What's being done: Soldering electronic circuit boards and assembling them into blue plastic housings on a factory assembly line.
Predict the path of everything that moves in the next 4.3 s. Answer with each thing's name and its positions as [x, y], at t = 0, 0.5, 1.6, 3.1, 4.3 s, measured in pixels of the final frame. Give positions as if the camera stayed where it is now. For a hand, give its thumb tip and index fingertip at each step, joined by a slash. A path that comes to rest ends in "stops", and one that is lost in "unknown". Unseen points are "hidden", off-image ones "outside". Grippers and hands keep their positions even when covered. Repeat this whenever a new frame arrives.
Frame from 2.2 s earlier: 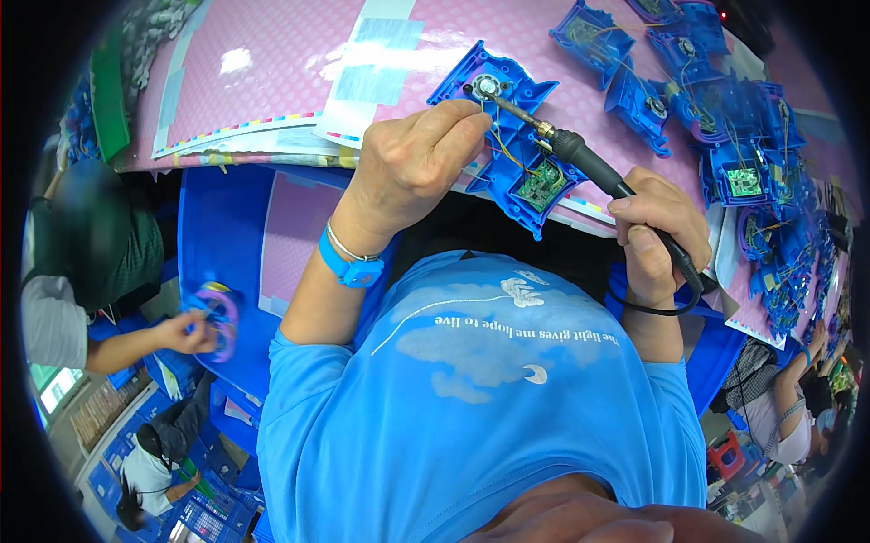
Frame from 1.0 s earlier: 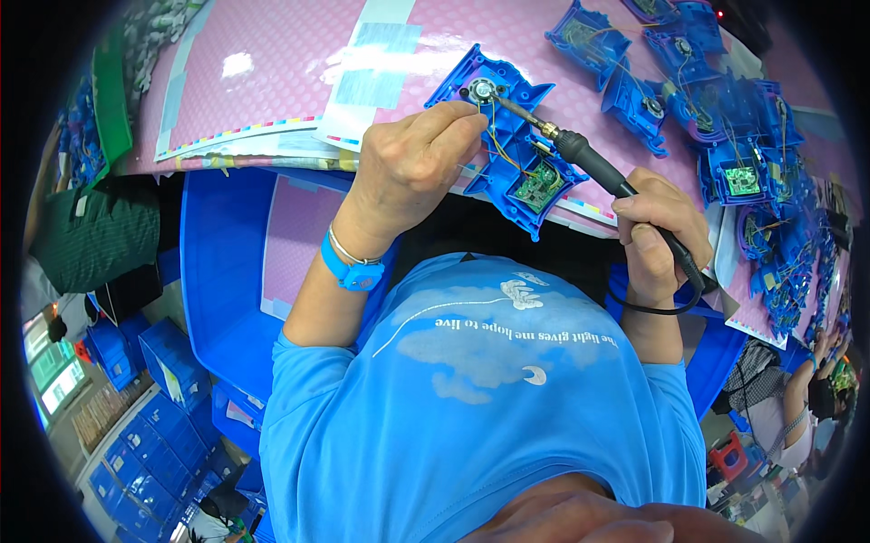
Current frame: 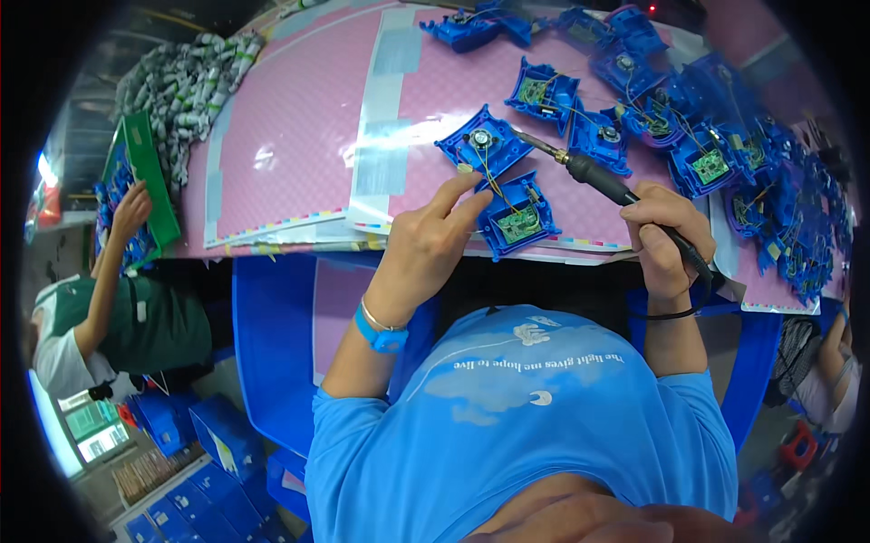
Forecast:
black soldering iron: [601, 181] [653, 171] [591, 123] [552, 220] [532, 215]
blue two-part housing with circuit board: [499, 181] [326, 157] [283, 159] hidden hidden
blue two-part housing with circuit board: [571, 115] [571, 115] [530, 187] [479, 210] [479, 210]
left hand: [466, 220]/[486, 197] [289, 168]/[303, 158] [533, 272]/[534, 237] [453, 194]/[444, 171] [436, 196]/[419, 167]
right hand: [647, 235]/[629, 206] [688, 230]/[672, 199] [588, 163]/[578, 139] [589, 275]/[576, 252] [574, 260]/[562, 243]

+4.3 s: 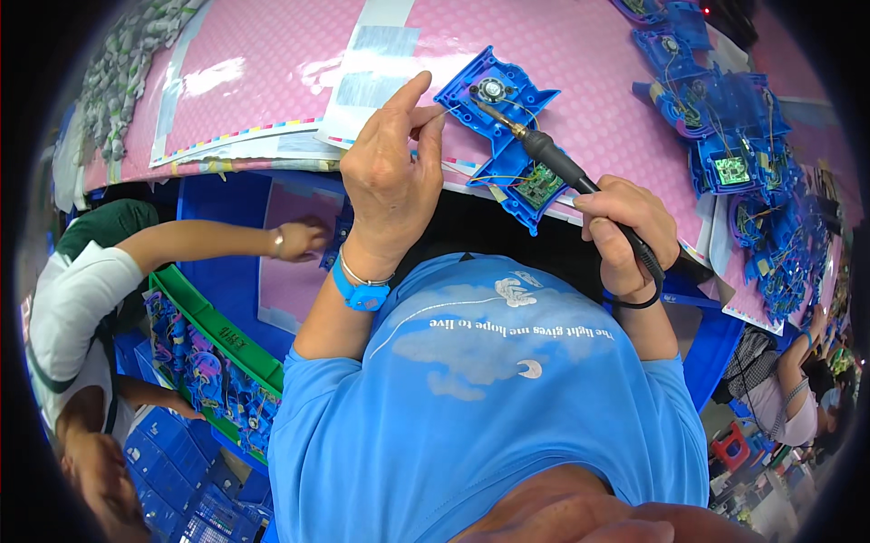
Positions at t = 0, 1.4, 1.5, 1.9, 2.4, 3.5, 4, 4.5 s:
black soldering iron: [557, 162] [554, 159] [553, 159] [559, 157] [554, 152] [568, 159] [583, 167] [572, 158]
thin solder wire: [435, 117] [437, 101] [398, 164] [443, 202] hidden [432, 189] hidden hidden
left hand: [435, 117]/[426, 79] [439, 109]/[426, 63] [419, 121]/[397, 80] [447, 178]/[458, 165] [449, 133]/[452, 120] [430, 144]/[445, 129] [456, 151]/[476, 132] [462, 141]/[475, 121]
right hand: [596, 223]/[584, 200] [587, 217]/[577, 198] [588, 216]/[577, 196] [600, 227]/[589, 197] [595, 214]/[579, 188] [609, 232]/[598, 201] [630, 239]/[613, 208] [615, 223]/[598, 191]

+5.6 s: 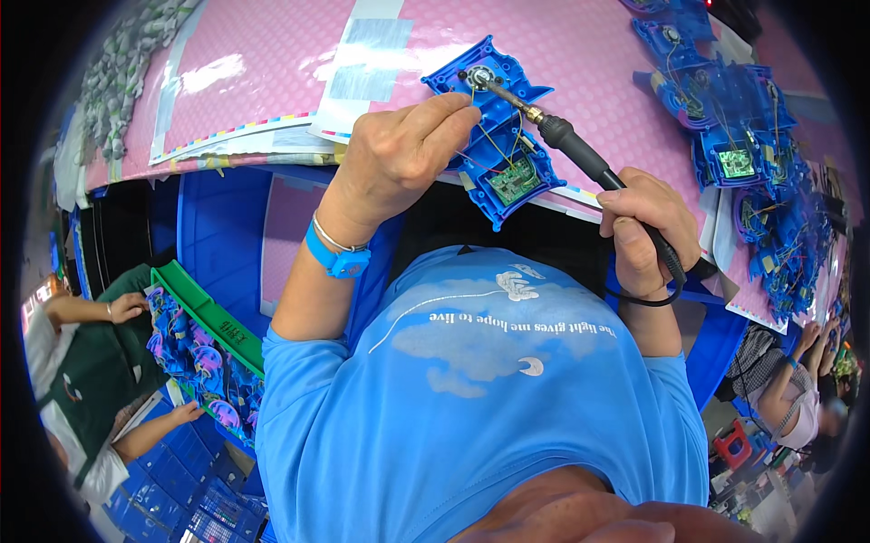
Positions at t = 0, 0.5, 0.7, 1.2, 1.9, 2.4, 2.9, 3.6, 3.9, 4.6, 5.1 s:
black soldering iron: [575, 148] [591, 145] [619, 141] [682, 152] [743, 142] [733, 132] [706, 113] [579, 113] [612, 115] [549, 105] [666, 107]
blue two-part housing with circuit board: [495, 130] [495, 130] [495, 130] [360, 62] [229, 62] stops
blue two-part housing with circuit board: hidden hidden hidden outside outside outside outside [468, 125] [513, 125] [497, 115] [497, 115]
blue two-part housing with circuit board: hidden hidden [669, 3] [669, 3] [679, 6] [607, 12] stops
thin solder wire: hidden [427, 159] [418, 179] hidden hidden hidden hidden [383, 181] [451, 159] [443, 121] [436, 91]
left hand: [458, 128]/[468, 112] [441, 134]/[447, 118] [437, 179]/[451, 148] [306, 77]/[323, 63] [619, 5]/[636, 2] outside outside [412, 153]/[406, 121] [474, 168]/[486, 120] [471, 137]/[458, 79] [410, 112]/[403, 109]
right hand: [622, 227]/[607, 195] [635, 226]/[620, 192] [651, 219]/[643, 188] [701, 225]/[691, 192] [744, 209]/[742, 179] [732, 192]/[732, 167] [705, 175]/[702, 147] [541, 164]/[559, 132] [576, 156]/[593, 141] [517, 174]/[533, 161] [652, 213]/[640, 158]

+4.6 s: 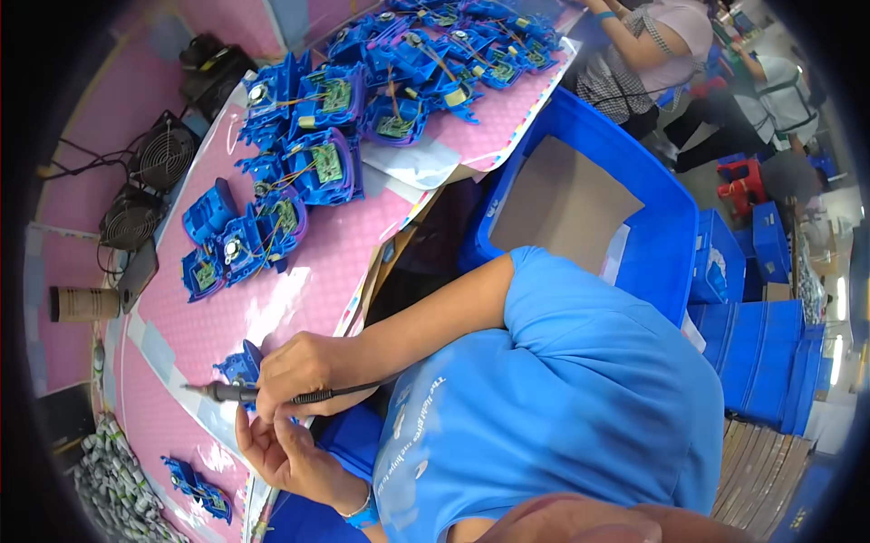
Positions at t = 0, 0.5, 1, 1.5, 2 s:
black soldering iron: [245, 394] [226, 342] [287, 371] stops
thin solder wire: [269, 415] [247, 415] stops
left hand: [273, 418]/[238, 409] [257, 434]/[254, 437] [260, 420]/[259, 426] stops
right hand: [286, 424]/[276, 415] [291, 381]/[267, 359] [334, 375]/[310, 376] [321, 384]/[307, 379] [332, 378]/[307, 375]

